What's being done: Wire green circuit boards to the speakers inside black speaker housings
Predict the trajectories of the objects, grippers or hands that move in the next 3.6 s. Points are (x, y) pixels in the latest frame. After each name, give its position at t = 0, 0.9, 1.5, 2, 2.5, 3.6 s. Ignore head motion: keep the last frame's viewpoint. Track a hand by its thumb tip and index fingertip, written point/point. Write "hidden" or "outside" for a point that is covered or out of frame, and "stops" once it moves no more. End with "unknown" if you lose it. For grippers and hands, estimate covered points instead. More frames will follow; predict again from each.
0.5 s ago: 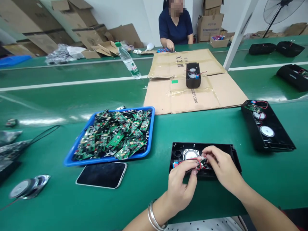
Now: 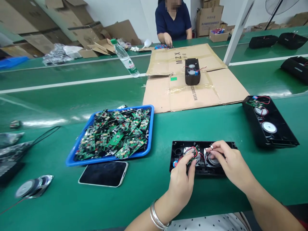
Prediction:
black speaker housing: (204, 158) (204, 158) (204, 158) (204, 158) (204, 158) (213, 159)
green circuit board: (193, 156) (194, 159) (196, 158) (197, 158) (206, 156) (187, 165)
left hand: (193, 162)/(193, 154) (193, 164)/(193, 156) (194, 163)/(195, 154) (194, 163)/(196, 154) (195, 165)/(201, 161) (197, 169)/(201, 169)
right hand: (213, 150)/(210, 151) (205, 157)/(205, 161) (204, 160)/(204, 169) (204, 160)/(205, 168) (202, 161)/(199, 154) (215, 149)/(208, 147)

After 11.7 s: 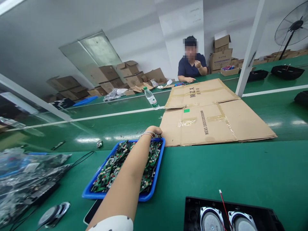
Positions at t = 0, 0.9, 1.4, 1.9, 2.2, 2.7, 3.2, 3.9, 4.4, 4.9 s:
green circuit board: hidden (157, 135) (154, 128) (129, 205) (151, 208) (154, 215) (158, 225) outside (165, 230) (160, 229)
left hand: (165, 132)/(163, 132) (162, 133)/(160, 134) (158, 120)/(158, 121) (136, 189)/(134, 188) (151, 204)/(155, 194) (151, 213)/(158, 198) outside/(165, 207) outside/(161, 213) outside/(173, 217) outside/(164, 218)

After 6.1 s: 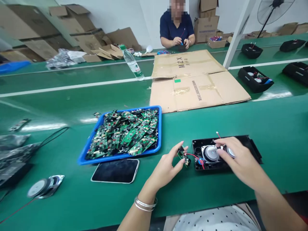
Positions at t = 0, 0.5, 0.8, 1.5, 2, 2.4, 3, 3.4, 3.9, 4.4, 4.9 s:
green circuit board: (183, 156) (207, 199) (224, 170) (214, 149) (216, 150) (216, 152) (214, 155) (213, 151) (209, 146) (213, 147) (216, 153)
left hand: (184, 161)/(185, 144) (209, 200)/(214, 190) (226, 170)/(225, 164) (216, 150)/(210, 140) (216, 153)/(218, 143) (218, 155)/(222, 146) (215, 157)/(222, 152) (215, 154)/(216, 148) (211, 147)/(208, 142) (213, 149)/(212, 139) (216, 155)/(223, 149)
right hand: (218, 151)/(214, 146) (228, 154)/(226, 153) (226, 152)/(227, 154) (225, 143)/(223, 146) (222, 150)/(227, 159) (223, 151)/(227, 159) (220, 152)/(218, 152) (219, 148)/(216, 144) (227, 145)/(226, 147) (222, 150)/(220, 157) (220, 152)/(217, 144)

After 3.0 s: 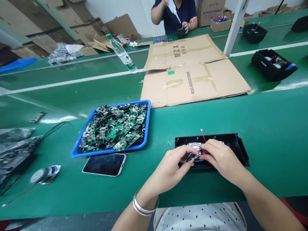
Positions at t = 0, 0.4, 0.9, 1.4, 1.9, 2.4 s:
green circuit board: (193, 157) (193, 152) (189, 147) (193, 148) (196, 154) (194, 152)
left hand: (193, 159)/(200, 155) (193, 156)/(195, 150) (190, 148)/(189, 142) (192, 150)/(194, 139) (193, 157)/(202, 151) (195, 156)/(199, 148)
right hand: (201, 153)/(200, 152) (201, 149)/(200, 143) (208, 146)/(207, 148) (203, 151)/(202, 158) (201, 152)/(199, 144) (202, 152)/(199, 142)

